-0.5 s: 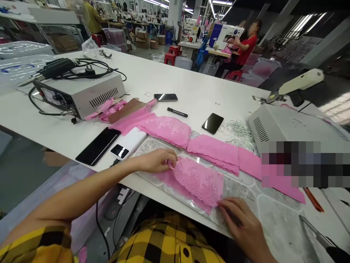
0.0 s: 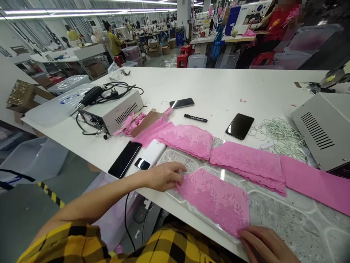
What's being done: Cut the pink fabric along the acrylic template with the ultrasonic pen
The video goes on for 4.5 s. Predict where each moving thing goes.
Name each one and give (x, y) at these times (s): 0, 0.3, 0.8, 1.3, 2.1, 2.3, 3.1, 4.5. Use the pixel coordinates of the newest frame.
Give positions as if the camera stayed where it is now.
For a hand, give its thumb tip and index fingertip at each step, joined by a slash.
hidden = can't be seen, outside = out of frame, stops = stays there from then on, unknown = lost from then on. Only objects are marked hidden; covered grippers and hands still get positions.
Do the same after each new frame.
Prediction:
pink lace fabric piece: (214, 199) (213, 198) (209, 123) (213, 147) (235, 155) (234, 156) (254, 160) (212, 196)
left hand: (176, 184)/(178, 187) (177, 183)/(178, 185) (177, 111)/(178, 115) (186, 145)/(186, 143) (222, 146)/(221, 152) (221, 144)/(218, 149) (229, 154)/(227, 149) (215, 160)/(212, 160)

